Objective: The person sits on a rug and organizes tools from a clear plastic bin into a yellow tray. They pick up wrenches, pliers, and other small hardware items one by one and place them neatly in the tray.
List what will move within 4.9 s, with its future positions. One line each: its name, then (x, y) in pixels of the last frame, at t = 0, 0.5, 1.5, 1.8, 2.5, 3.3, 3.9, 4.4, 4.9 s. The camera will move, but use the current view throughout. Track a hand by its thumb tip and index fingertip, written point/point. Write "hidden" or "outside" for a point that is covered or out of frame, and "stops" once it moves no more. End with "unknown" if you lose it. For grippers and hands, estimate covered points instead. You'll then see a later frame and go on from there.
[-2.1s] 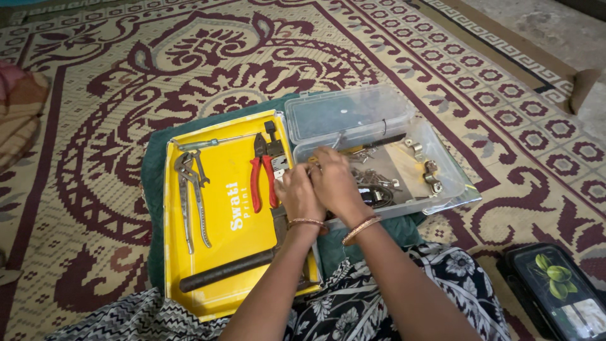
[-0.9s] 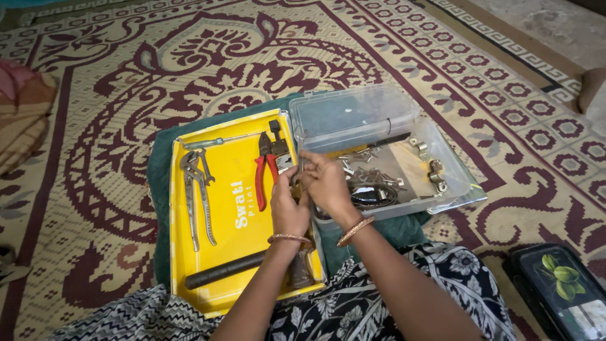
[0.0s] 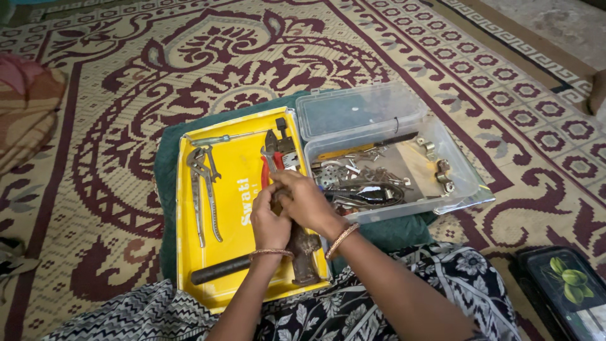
large dark open-ended wrench: (276, 182) (259, 186) (252, 197) (250, 197) (242, 199) (237, 201) (226, 203) (222, 206) (219, 207)
left hand: (288, 205)/(279, 187) (272, 212)/(264, 195) (266, 217)/(253, 200) (267, 221)/(253, 202) (272, 226)/(251, 208) (272, 221)/(250, 204) (253, 228)/(236, 203) (246, 232)/(230, 206) (246, 233)/(228, 207)
right hand: (282, 195)/(273, 174) (269, 205)/(263, 187) (274, 212)/(260, 201) (273, 223)/(256, 208) (271, 224)/(256, 206) (272, 225)/(260, 203) stops

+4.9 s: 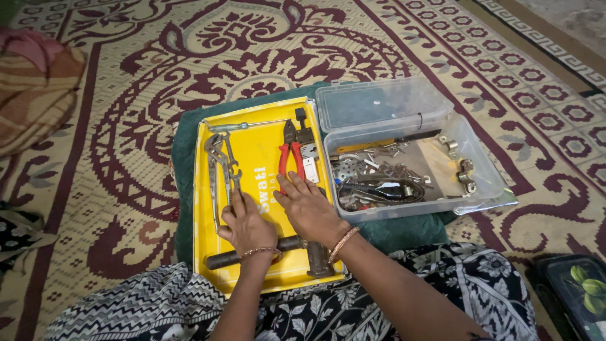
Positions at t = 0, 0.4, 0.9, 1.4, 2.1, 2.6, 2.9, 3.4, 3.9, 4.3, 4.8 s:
left hand: (261, 221)/(245, 194) (266, 206)/(240, 190) (268, 203)/(239, 189) (260, 199)/(228, 188) (261, 202)/(225, 195) (262, 205)/(235, 190) (262, 205)/(233, 191) (263, 206)/(242, 192) (263, 205)/(238, 189) (265, 198)/(237, 181) (286, 172)/(259, 150)

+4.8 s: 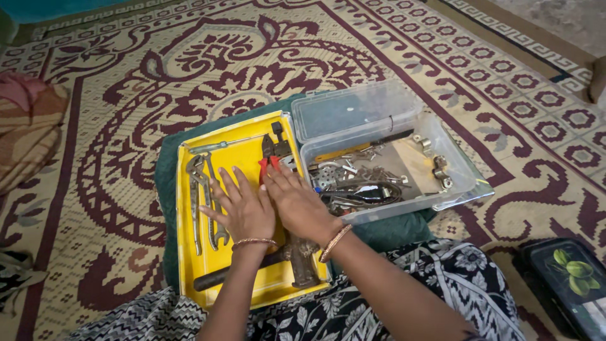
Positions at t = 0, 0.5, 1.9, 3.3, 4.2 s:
dark coiled strap with shiny wrapper: (370, 194) (370, 194) (363, 189) (363, 178) (379, 177)
left hand: (262, 188)/(233, 170) (292, 176)/(272, 153) (340, 187)/(341, 166) (346, 195)/(340, 180) (341, 190)/(331, 159)
right hand: (275, 199)/(267, 173) (304, 186)/(296, 164) (362, 183)/(358, 177) (373, 165)/(366, 158) (350, 178)/(350, 169)

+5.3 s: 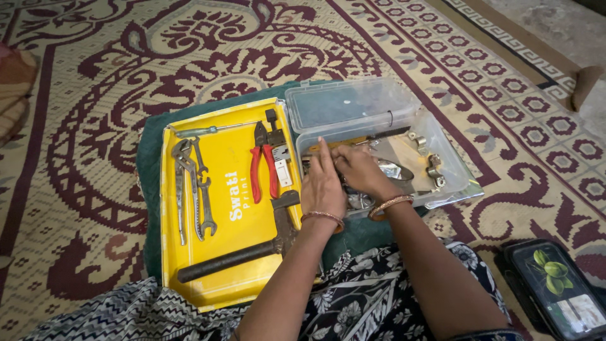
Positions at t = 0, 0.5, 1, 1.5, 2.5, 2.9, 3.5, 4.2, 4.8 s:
small silver open-ended wrench: hidden (329, 151) (312, 138) (288, 146) (243, 192) (235, 202) (236, 199) (231, 191) (223, 175)
left hand: (333, 182)/(317, 137) (331, 173)/(313, 136) (327, 164)/(304, 136) (305, 169)/(281, 142) (260, 212)/(239, 190) (248, 221)/(231, 198) (256, 227)/(244, 200) (254, 222)/(234, 196) (242, 201)/(229, 176)
right hand: (336, 158)/(333, 154) (333, 149)/(332, 151) (319, 155)/(316, 139) (300, 166)/(292, 139) (265, 214)/(248, 192) (260, 222)/(246, 210) (260, 226)/(250, 214) (260, 226)/(244, 203) (257, 217)/(241, 190)

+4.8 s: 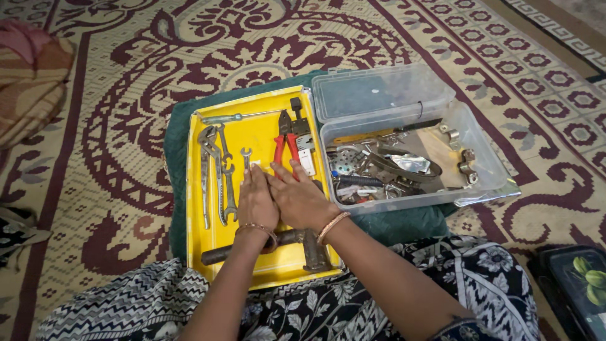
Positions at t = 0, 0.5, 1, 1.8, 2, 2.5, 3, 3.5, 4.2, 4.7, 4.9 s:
small silver open-ended wrench: (247, 163) (245, 159) (242, 156) (237, 147) (236, 145) stops
left hand: (265, 190)/(253, 165) (266, 190)/(255, 168) (263, 189)/(252, 166) (260, 174)/(248, 156) (259, 173)/(246, 153) (258, 172)/(242, 147) (257, 176)/(240, 149) (256, 181)/(244, 159) (257, 182)/(246, 158) (264, 182)/(255, 155) (275, 182)/(265, 153)
right hand: (280, 206)/(264, 179) (276, 205)/(262, 176) (278, 206)/(263, 177) (270, 207)/(264, 175) (269, 208)/(264, 175) (262, 212)/(263, 176) (264, 211)/(263, 176) (268, 209)/(263, 178) (267, 211)/(262, 178) (279, 195)/(267, 170) (288, 189)/(274, 162)

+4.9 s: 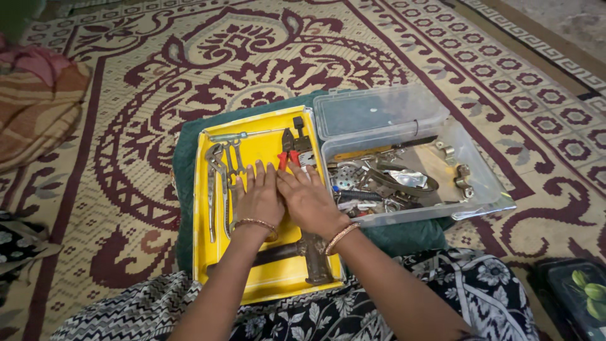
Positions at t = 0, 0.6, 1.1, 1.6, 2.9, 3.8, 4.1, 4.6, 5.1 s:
black-handled metal pliers: (360, 195) hidden hidden hidden (370, 180) (371, 176) (377, 170) (368, 171) (364, 179)
left hand: (277, 194)/(268, 166) (307, 191)/(294, 161) (339, 194)/(331, 163) (341, 198)/(340, 171) (351, 209)/(350, 186) (352, 209)/(349, 183) (347, 203)/(348, 174) (354, 188)/(349, 184) (351, 182)/(350, 178)
right hand: (290, 201)/(277, 175) (319, 200)/(304, 176) (348, 197)/(333, 179) (353, 198)/(346, 186) (373, 188)/(375, 174) (376, 158)/(377, 140) (388, 146)/(393, 130) (383, 143)/(392, 128) (370, 162)/(370, 146)

